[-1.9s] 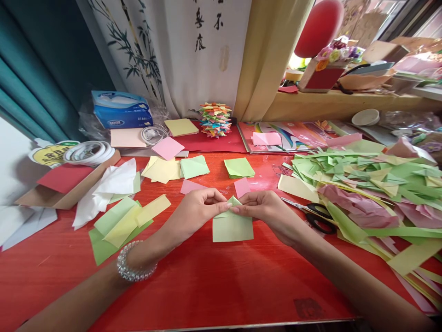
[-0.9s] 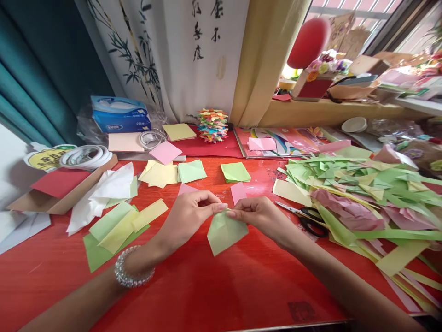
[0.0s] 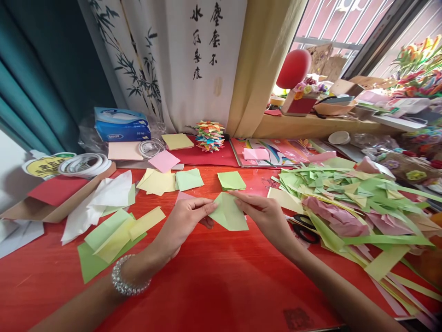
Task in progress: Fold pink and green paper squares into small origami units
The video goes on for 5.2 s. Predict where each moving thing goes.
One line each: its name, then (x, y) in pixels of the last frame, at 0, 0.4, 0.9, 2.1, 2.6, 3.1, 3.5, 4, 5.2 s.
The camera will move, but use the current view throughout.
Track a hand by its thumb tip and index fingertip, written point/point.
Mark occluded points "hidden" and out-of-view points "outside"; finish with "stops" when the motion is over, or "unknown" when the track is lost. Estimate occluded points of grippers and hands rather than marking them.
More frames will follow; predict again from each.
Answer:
light green origami paper: (229, 213) (230, 217) (231, 224) (221, 195) (225, 198) (226, 211) (226, 218) (227, 221) (221, 222)
left hand: (220, 204)/(222, 209) (220, 206)/(225, 212) (225, 213)/(225, 224) (208, 193)/(206, 198) (217, 204)/(215, 212) (222, 209)/(219, 208) (217, 203)/(221, 201) (221, 204)/(225, 206) (218, 206)/(219, 212)
right hand: (236, 202)/(227, 193) (234, 204)/(224, 199) (228, 214)/(226, 220) (229, 206)/(220, 203) (226, 214)/(221, 206) (228, 209)/(226, 215) (234, 204)/(227, 200) (234, 205)/(227, 205) (226, 213)/(223, 217)

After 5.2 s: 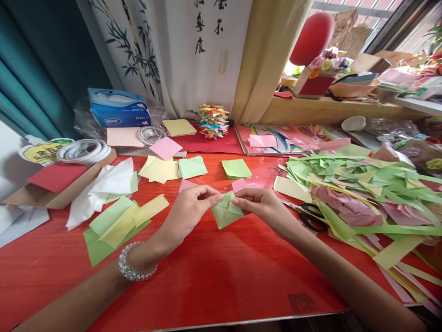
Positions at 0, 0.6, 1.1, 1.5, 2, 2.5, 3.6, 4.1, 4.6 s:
light green origami paper: (227, 210) (230, 202) (234, 197) (233, 195) (233, 198) (231, 199) (227, 202) stops
left hand: (224, 194)/(225, 200) (223, 192)/(220, 197) (231, 197)/(232, 195) (227, 192)/(230, 187) (227, 195)/(229, 192) (220, 192)/(230, 192) (226, 194)/(227, 194) stops
right hand: (232, 201)/(229, 205) (232, 202)/(227, 205) (237, 196)/(229, 198) (238, 194)/(230, 189) (238, 195)/(229, 193) (243, 193)/(235, 192) (222, 211)/(222, 216) (236, 196)/(236, 199) (235, 199)/(237, 198)

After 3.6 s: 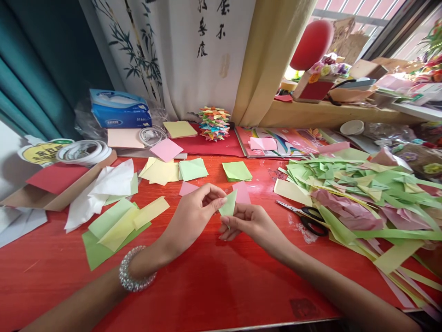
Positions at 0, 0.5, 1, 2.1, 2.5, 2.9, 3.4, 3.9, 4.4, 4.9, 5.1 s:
left hand: (228, 197)/(228, 197) (230, 199)/(229, 200) (228, 202)/(229, 198) (226, 197)/(230, 196) (230, 199)/(231, 209) (231, 202)/(232, 210) (231, 206)/(232, 210) (229, 208)/(233, 207) (229, 205)/(235, 204) (230, 204)/(230, 207) (233, 207)/(230, 210)
right hand: (224, 214)/(224, 219) (238, 199)/(238, 202) (237, 202)/(238, 200) (238, 199)/(233, 199) (235, 201)/(232, 200) (234, 201)/(231, 203) (233, 201)/(231, 204) (233, 199)/(231, 207) (237, 199)/(236, 205) stops

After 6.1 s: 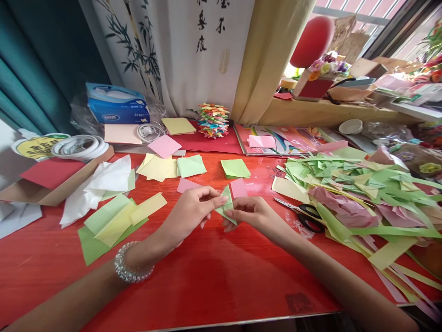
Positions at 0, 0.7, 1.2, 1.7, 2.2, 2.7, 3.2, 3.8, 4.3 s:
light green origami paper: (227, 206) (231, 206) (223, 195) (226, 196) (224, 196) (224, 194) (228, 201) (229, 205) (226, 200)
left hand: (229, 197)/(223, 205) (230, 206)/(240, 190) (226, 198)/(232, 186) (224, 191)/(224, 194) (224, 191)/(223, 193) (224, 194)/(224, 196) (227, 200)/(229, 197) (218, 201)/(231, 197) (218, 195)/(230, 192)
right hand: (223, 211)/(224, 220) (228, 208)/(220, 215) (233, 200)/(225, 203) (230, 203)/(224, 216) (228, 203)/(222, 212) (225, 206)/(223, 204) (230, 202)/(232, 207) (234, 193)/(226, 199) (229, 201)/(228, 213)

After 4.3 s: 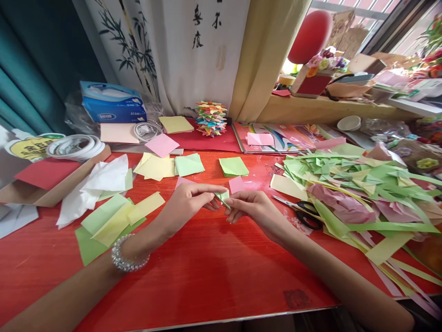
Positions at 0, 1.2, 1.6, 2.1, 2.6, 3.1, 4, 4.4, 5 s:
light green origami paper: (224, 198) (220, 213) (224, 199) (230, 196) (226, 193) (229, 188) stops
left hand: (216, 193)/(227, 190) (226, 201)/(220, 211) (223, 194)/(217, 201) (218, 198)/(222, 202) (224, 194)/(224, 194) (221, 192)/(223, 194) (222, 193)/(226, 196) (224, 193)/(230, 196) (223, 195)/(231, 198)
right hand: (226, 200)/(226, 211) (224, 217)/(233, 227) (226, 205)/(236, 215) (233, 201)/(222, 188) (231, 195)/(228, 194) (231, 196)/(226, 202) (232, 198)/(227, 200) (231, 195)/(226, 200) (232, 194)/(230, 205)

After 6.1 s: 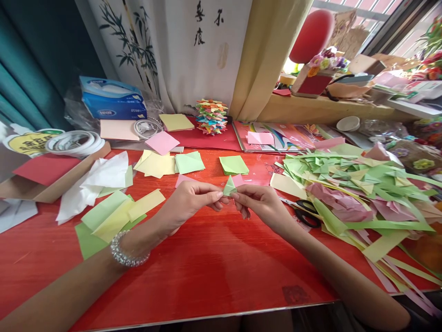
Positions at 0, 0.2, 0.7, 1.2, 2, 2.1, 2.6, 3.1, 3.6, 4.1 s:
light green origami paper: (229, 187) (230, 188) (229, 194) (221, 201) (267, 183) (264, 191) (263, 208) stops
pink paper square: (184, 180) (184, 180) (184, 180) (184, 180) (184, 180) (184, 180) (199, 194) (237, 78) (248, 93) (273, 91)
left hand: (224, 194)/(230, 197) (223, 195)/(232, 197) (226, 196)/(227, 198) (225, 204)/(220, 209) (101, 227)/(97, 213) (93, 249)/(87, 229) (180, 184)/(196, 180) (235, 116)/(240, 102) (239, 62)/(235, 44) (259, 71)/(260, 41)
right hand: (233, 194)/(236, 209) (234, 196)/(236, 207) (225, 205)/(221, 208) (222, 213)/(223, 222) (270, 192)/(273, 200) (273, 201)/(277, 208) (229, 223)/(231, 230) (231, 82)/(215, 87) (271, 68)/(253, 81) (288, 48)/(263, 78)

